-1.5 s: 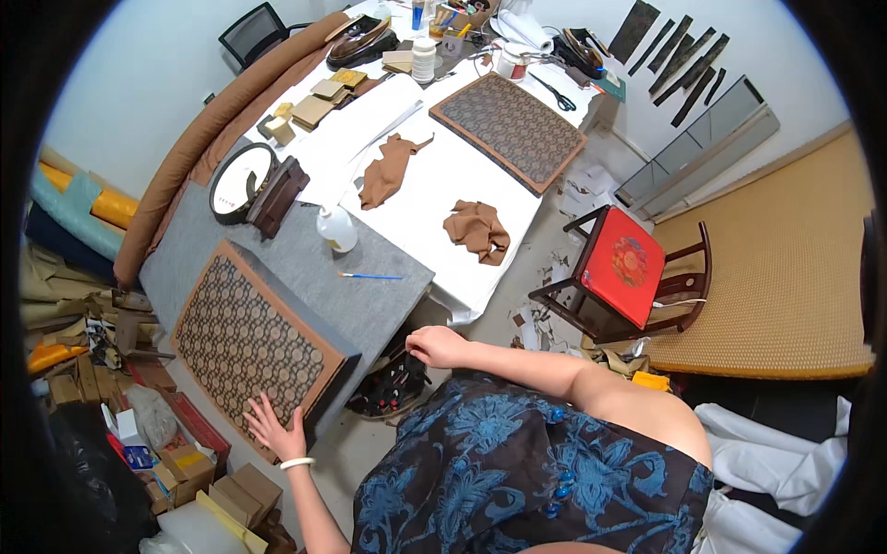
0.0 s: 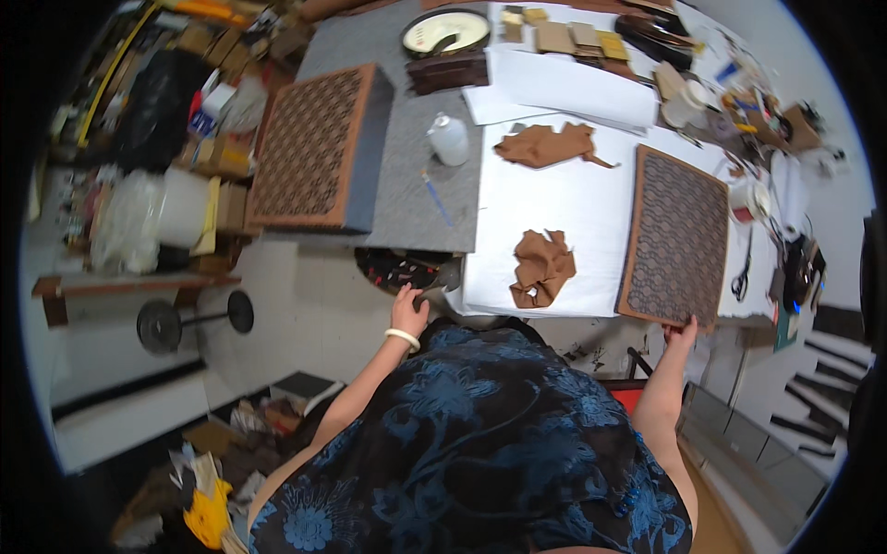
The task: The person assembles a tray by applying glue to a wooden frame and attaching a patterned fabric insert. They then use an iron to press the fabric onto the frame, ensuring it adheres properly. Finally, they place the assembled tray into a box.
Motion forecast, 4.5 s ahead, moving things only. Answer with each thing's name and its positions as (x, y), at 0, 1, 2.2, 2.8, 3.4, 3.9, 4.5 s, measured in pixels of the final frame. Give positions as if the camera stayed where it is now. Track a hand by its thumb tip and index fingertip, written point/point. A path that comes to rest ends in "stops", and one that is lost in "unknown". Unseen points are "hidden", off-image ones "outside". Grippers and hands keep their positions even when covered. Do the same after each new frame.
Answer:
patterned box lid with brown border: (676, 238) (693, 232) (282, 174) (285, 149) (287, 153) (292, 152) (310, 150)
left hand: (426, 302)/(420, 291) (387, 309)/(397, 299) (247, 166)/(260, 166) (272, 138)/(289, 140) (276, 141)/(288, 143) (272, 139)/(285, 143) (277, 123)/(292, 128)
right hand: (694, 312)/(684, 309) (704, 399)/(708, 382) (428, 237)/(425, 245) (389, 194)/(390, 204) (389, 198)/(389, 203) (384, 147)/(398, 158) (394, 119)/(411, 132)

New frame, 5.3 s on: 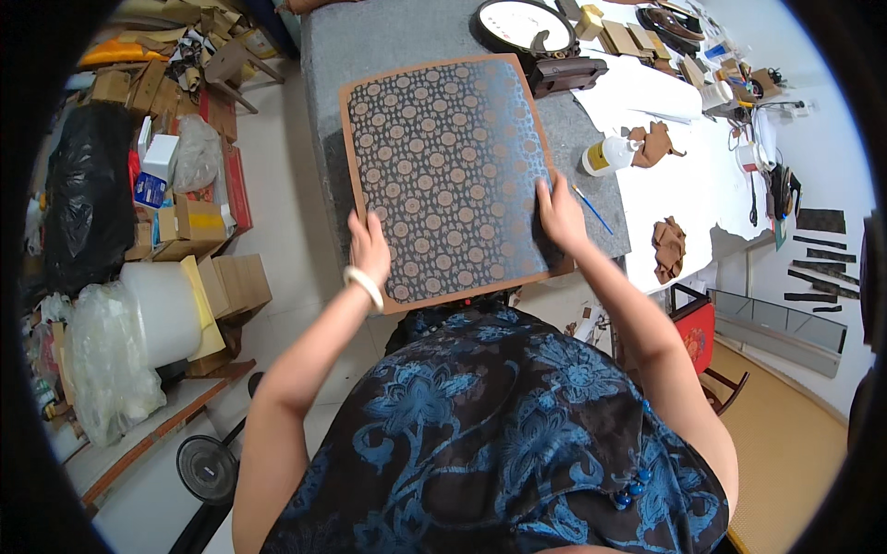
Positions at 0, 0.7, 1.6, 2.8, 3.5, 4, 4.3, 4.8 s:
patterned box lid with brown border: (450, 180) (451, 182) (447, 185) (383, 160) (394, 159) (465, 180) (460, 182) (458, 190)
left hand: (370, 205)/(351, 202) (368, 235)/(360, 226) (422, 235)/(376, 208) (410, 279)/(386, 246) (410, 280)/(385, 248) (401, 297)/(390, 290) (389, 277)/(382, 283) (366, 264)/(371, 274)
right hand: (540, 176)/(555, 169) (553, 206)/(562, 204) (529, 214)/(542, 183) (408, 210)/(382, 184) (424, 204)/(399, 181) (587, 230)/(588, 237) (567, 228)/(568, 240) (568, 233)/(559, 241)

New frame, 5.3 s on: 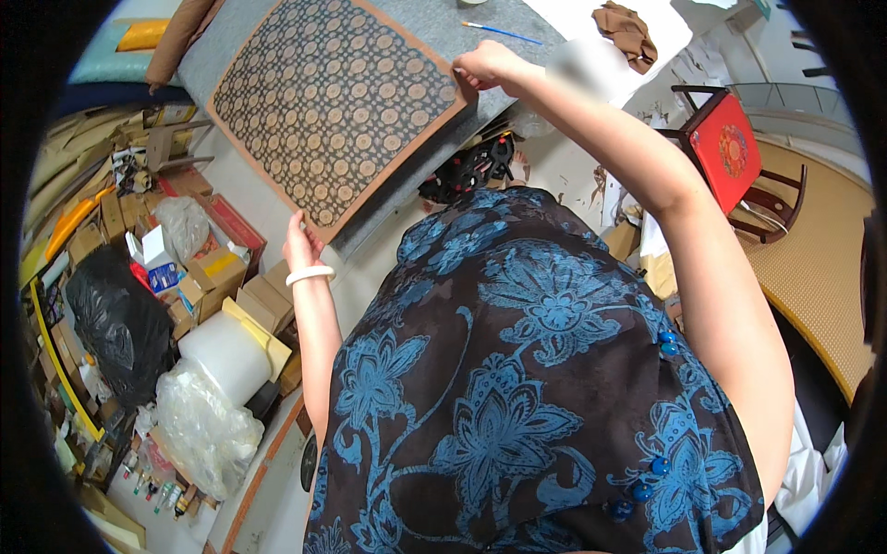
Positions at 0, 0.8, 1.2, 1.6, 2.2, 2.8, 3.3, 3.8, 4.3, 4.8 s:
patterned box lid with brown border: (337, 108) (332, 94) (324, 95) (326, 86) (329, 92) (330, 88) (327, 87) (329, 90) (266, 55) outside
left hand: (298, 210)/(310, 219) (308, 204)/(328, 219) (314, 203)/(333, 214) (306, 195)/(330, 208) (310, 191)/(329, 214) (315, 187)/(332, 209) (313, 188)/(332, 207) (306, 191)/(318, 207) (240, 186)/(234, 190) (473, 14)/(438, 1)
right hand: (458, 65)/(469, 79) (437, 62)/(487, 64) (435, 59)/(483, 66) (434, 53)/(490, 50) (434, 61)/(493, 58) (438, 62)/(495, 58) (433, 52)/(491, 49) (437, 50)/(479, 56) outside/(414, 1) (715, 66)/(694, 46)

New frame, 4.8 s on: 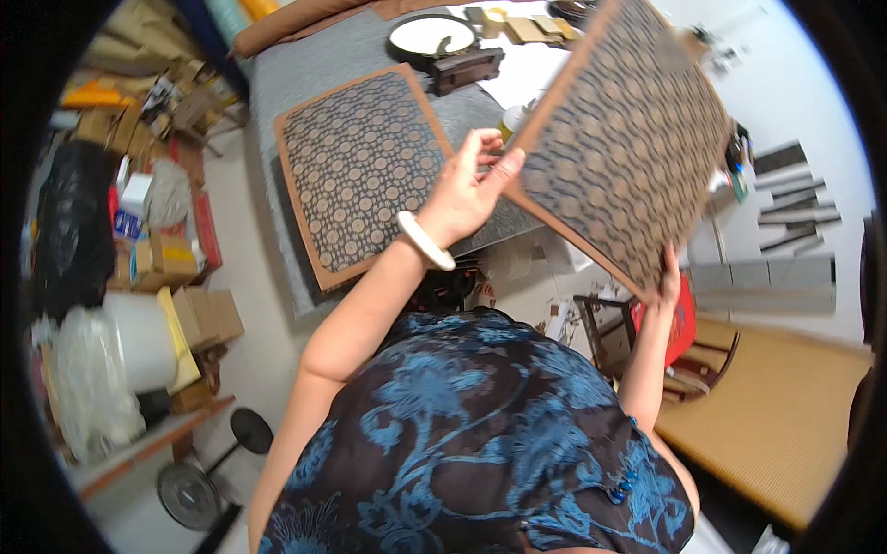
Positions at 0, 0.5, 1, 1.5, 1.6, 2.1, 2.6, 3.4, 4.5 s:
patterned box lid with brown border: (626, 145) (642, 185) (617, 177) stops
small thread snips: hidden hidden hidden (635, 88) (635, 88) (635, 88) (635, 88) (640, 93) (560, 328)
left hand: (518, 166)/(496, 145) (350, 252)/(339, 248) (349, 282)/(342, 276) (468, 258)/(471, 254) (480, 254)/(482, 251) (605, 224)/(605, 221) (621, 208)/(620, 208) (647, 213)/(641, 209) (543, 347)/(538, 346)
right hand: (666, 241)/(655, 225) (660, 229)/(648, 226) (618, 222)/(615, 238) (593, 268)/(600, 273) (611, 261)/(614, 269) (666, 215)/(668, 217) (661, 149)/(657, 150) (633, 99)/(628, 96) (548, 345)/(547, 338)

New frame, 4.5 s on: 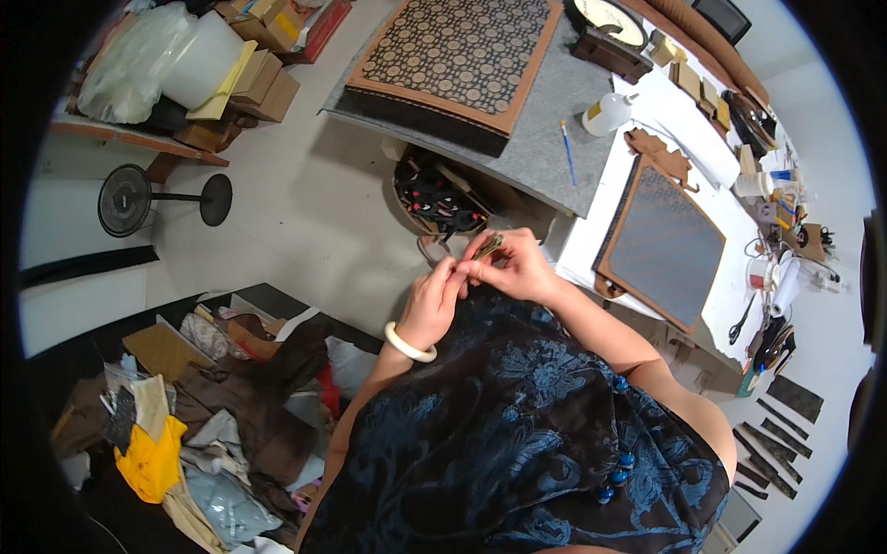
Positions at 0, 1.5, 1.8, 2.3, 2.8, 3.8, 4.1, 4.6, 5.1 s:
patterned fabric panel with brown border: (457, 48) (457, 48) (457, 48) (457, 48) (457, 48) (457, 48) (457, 48) (475, 16) (517, 70)
small thread snips: (486, 248) (429, 111) (424, 97) (426, 83) (428, 82) (426, 91) (454, 80) (496, 27) (646, 147)
left hand: (461, 270)/(459, 269) (403, 119)/(426, 107) (391, 107)/(398, 96) (393, 104)/(396, 90) (400, 105)/(404, 91) (401, 100)/(417, 83) (395, 68)/(415, 56) outside (405, 16)/(440, 21)
right hand: (463, 263)/(470, 260) (425, 130)/(433, 131) (424, 117)/(433, 115) (426, 109)/(433, 107) (427, 107)/(434, 105) (417, 116)/(426, 119) (474, 118)/(470, 117) outside/(478, 5) (644, 111)/(616, 119)

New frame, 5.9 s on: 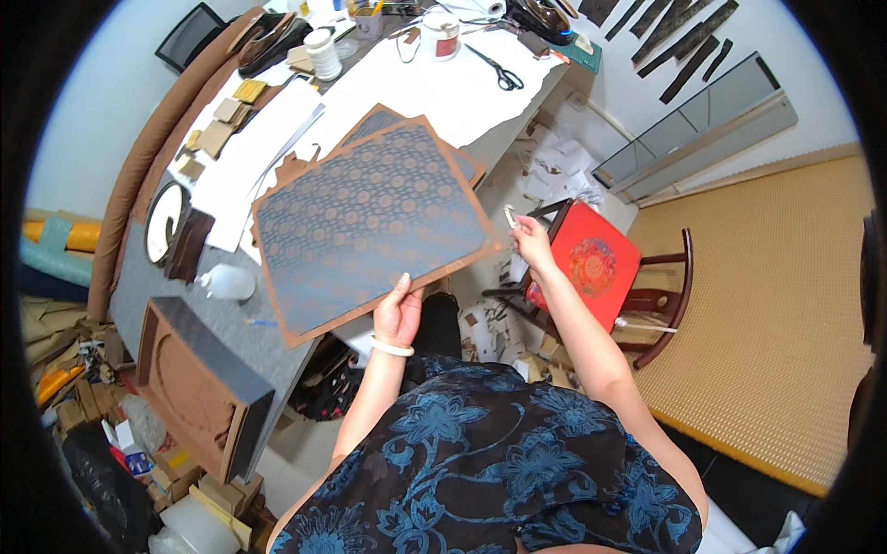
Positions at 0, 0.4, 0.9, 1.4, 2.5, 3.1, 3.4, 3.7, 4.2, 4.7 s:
patterned fabric panel with brown border: (367, 224) (364, 208) (364, 222) (373, 206) stops
small thread snips: (511, 219) (423, 88) stops
black and bronze clothes iron: (545, 14) (545, 14) (548, 9) (542, 7) (455, 139) (447, 133) (443, 126) (438, 121) (457, 142) (453, 136)
left hand: (400, 275)/(406, 274) (397, 234)/(401, 230) (407, 254)/(419, 259) (391, 239)/(382, 247) (393, 198)/(367, 187) (394, 200)/(368, 189) unknown
right hand: (513, 227)/(512, 219) (475, 117)/(486, 107) (560, 10)/(576, 1) (546, 3)/outside (474, 143)/(467, 125) (462, 133)/(457, 116) (453, 124)/(448, 107) (442, 116)/(438, 100) (474, 148)/(470, 128) (467, 141)/(462, 120)

